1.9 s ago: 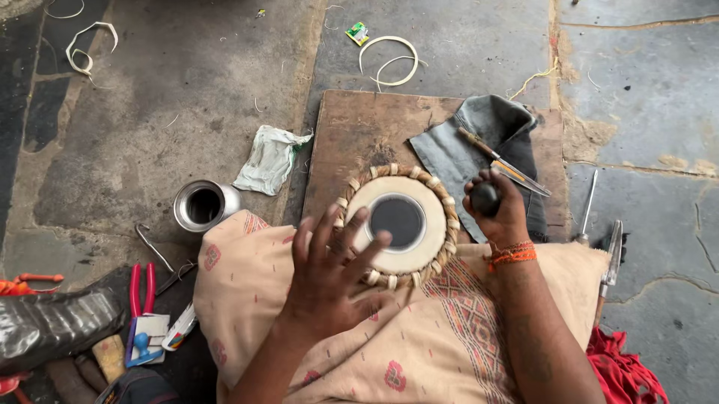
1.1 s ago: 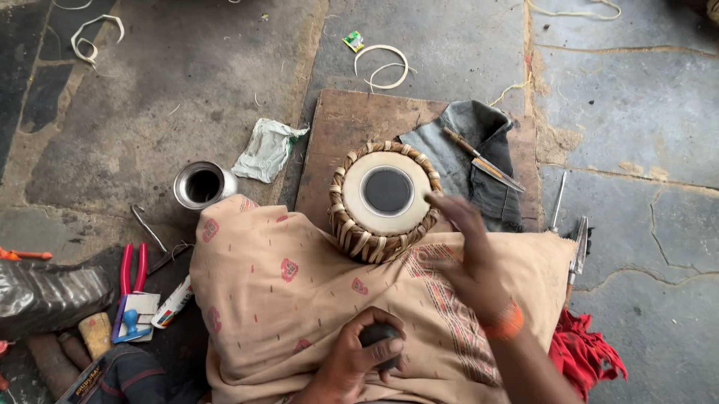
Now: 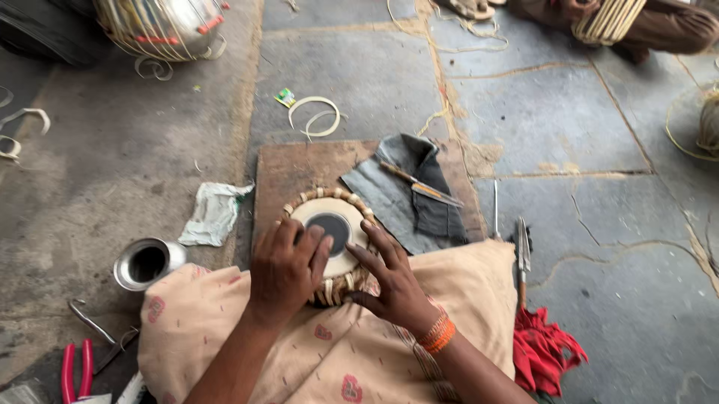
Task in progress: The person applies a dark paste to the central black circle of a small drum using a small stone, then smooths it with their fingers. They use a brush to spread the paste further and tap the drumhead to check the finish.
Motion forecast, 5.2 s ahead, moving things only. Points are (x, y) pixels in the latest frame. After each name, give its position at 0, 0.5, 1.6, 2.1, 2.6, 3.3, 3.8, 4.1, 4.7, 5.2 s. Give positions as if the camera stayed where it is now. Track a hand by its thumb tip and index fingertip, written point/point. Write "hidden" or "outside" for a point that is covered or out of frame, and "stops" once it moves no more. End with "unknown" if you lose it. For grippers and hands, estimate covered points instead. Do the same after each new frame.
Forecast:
smooth black stone: hidden hidden hidden hidden (334, 201) (328, 199) (329, 200) (312, 205) hidden hidden
small tabla drum with white head: (329, 244) (331, 245) (327, 236) (330, 244) (359, 246) (330, 223) (334, 227) (329, 230) (324, 238) (324, 238)
left hand: (322, 234)/(309, 225) (330, 219)/(326, 217) (357, 240)/(347, 243) (315, 186)/(311, 190) (332, 168)/(336, 183) (328, 167)/(334, 182) (329, 170)/(335, 185) (308, 173)/(311, 188) (373, 267)/(362, 261) (353, 203)/(342, 211)
right hand: (347, 298)/(351, 245) (344, 296)/(357, 245) (346, 296)/(359, 244) (351, 296)/(363, 243) (381, 309)/(408, 262) (361, 285)/(379, 238) (362, 285)/(371, 246) (361, 296)/(373, 232) (535, 236)/(538, 217) (399, 298)/(422, 236)

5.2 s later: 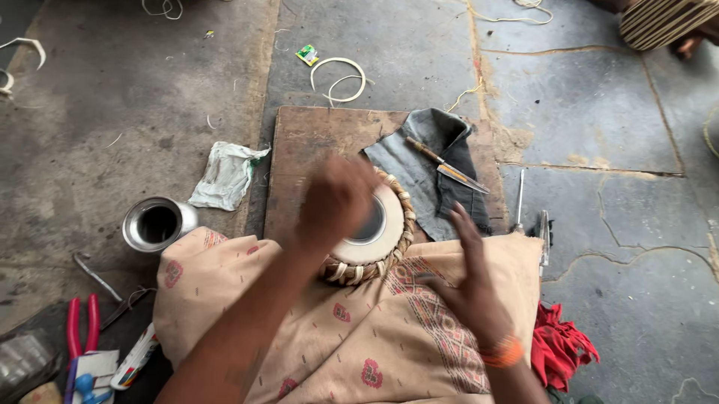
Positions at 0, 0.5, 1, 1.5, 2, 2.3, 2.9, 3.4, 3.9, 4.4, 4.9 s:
small tabla drum with white head: (366, 227) (337, 213) (338, 214) (347, 211) (356, 223) (357, 221) (347, 214) (351, 220) (348, 216) (349, 221) (344, 215)
left hand: (390, 182)/(376, 189) (370, 200)/(370, 196) (352, 173)/(333, 177) (402, 226)/(377, 226) (379, 197)/(355, 203) (374, 204)/(357, 209) (351, 189)/(340, 194) (364, 185)/(351, 191) (349, 167)/(336, 176) (371, 167)/(353, 177) (378, 163)/(368, 168)
right hand: (422, 283)/(456, 223) (352, 275)/(393, 188) (347, 271)/(386, 185) (362, 286)/(400, 203) (364, 278)/(400, 206) (361, 279)/(398, 205) (360, 276)/(396, 205) (359, 276)/(393, 201) (360, 275)/(395, 203) (358, 275)/(399, 195) (360, 276)/(399, 202)

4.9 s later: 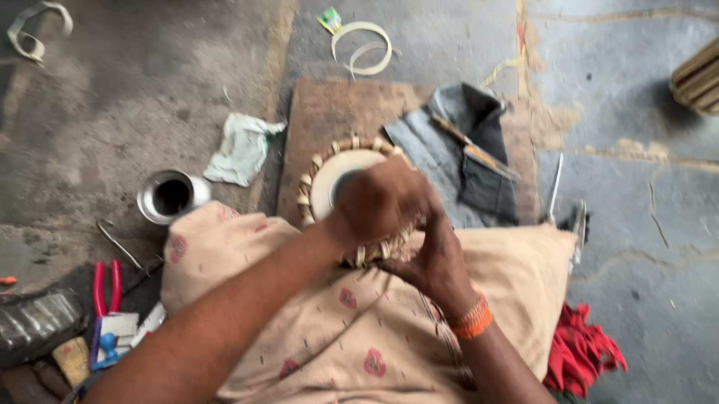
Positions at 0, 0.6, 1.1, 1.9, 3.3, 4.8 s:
left hand: (398, 144)/(387, 149) (394, 142)/(374, 148) (420, 160)/(401, 162) (409, 157)/(395, 161) (414, 154)/(388, 156) (417, 171)/(386, 171)

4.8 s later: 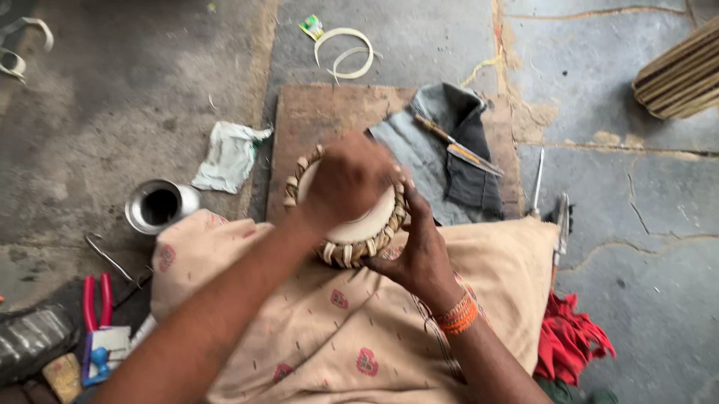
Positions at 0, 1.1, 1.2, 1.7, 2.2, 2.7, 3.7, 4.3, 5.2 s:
smooth black stone: hidden hidden hidden hidden hidden hidden (254, 167) (258, 168) (270, 163)
small tabla drum with white head: (347, 208) (343, 203) (349, 207) (353, 210) (345, 205) (352, 209) outside (574, 23) outside
small tabla drum with cream head: (677, 74) (677, 74) (677, 74) (677, 74) (677, 74) (677, 74) (677, 74) (677, 74) (469, 110)
left hand: (402, 169)/(372, 171) (401, 176)/(374, 179) (387, 163)/(374, 170) (390, 151)/(368, 156) (394, 174)/(376, 172) (391, 163)/(370, 168) (241, 130)/(252, 149) (250, 134)/(258, 152) (262, 127)/(273, 149)
right hand: (363, 261)/(408, 186) (365, 263)/(408, 191) (365, 262)/(412, 190) (364, 265)/(415, 187) (363, 265)/(412, 186) (365, 264)/(412, 191) (539, 75)/(595, 19) (616, 91)/(649, 67) unknown

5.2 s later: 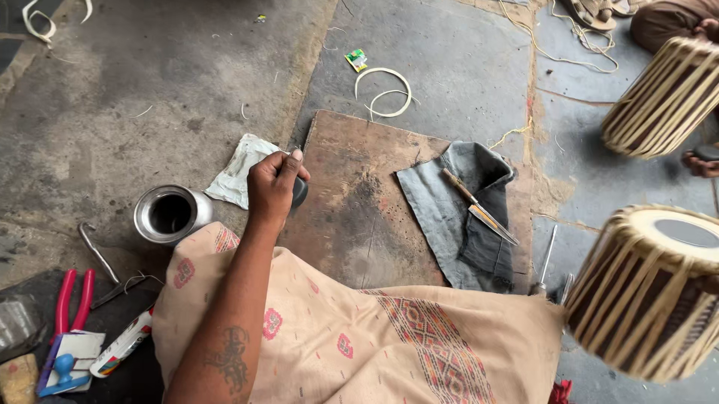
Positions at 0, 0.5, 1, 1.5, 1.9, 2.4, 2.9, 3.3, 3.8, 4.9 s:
smooth black stone: (297, 191) (297, 189) (337, 216) hidden hidden hidden (437, 361) (446, 340) (478, 322) (432, 232)
small tabla drum with cream head: (571, 250) (449, 247) (411, 270) (420, 269) (416, 262) (421, 267) (417, 273) (408, 270) (400, 289) (392, 270)
left hand: (298, 153)/(302, 177) (301, 153)/(305, 175) (351, 193)/(349, 205) (477, 237)/(453, 223) (473, 209)/(455, 189) (483, 402)/(481, 360) (392, 315)/(405, 264) (390, 305)/(374, 239) (381, 326)/(381, 255) (403, 207)/(413, 205)

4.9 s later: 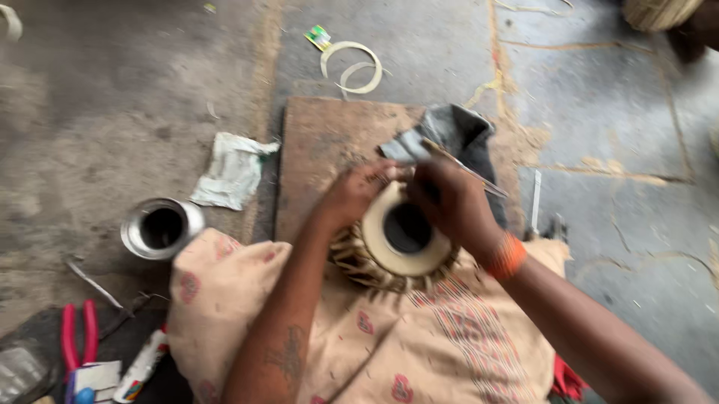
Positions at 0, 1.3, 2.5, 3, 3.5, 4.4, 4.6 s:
smooth black stone: (425, 193) (408, 227) (402, 216) hidden hidden hidden hidden
left hand: (392, 175)/(400, 172) (396, 174)/(402, 170) (384, 169)/(396, 170) (382, 173)/(395, 174) (374, 165)/(378, 167) (367, 163)/(384, 169) (365, 163)/(382, 172)
right hand: (407, 209)/(407, 190) (414, 229)/(413, 219) (398, 227)/(398, 202) (377, 245)/(375, 235) (380, 207)/(379, 197) (369, 231)/(369, 221) (369, 233)/(367, 223)

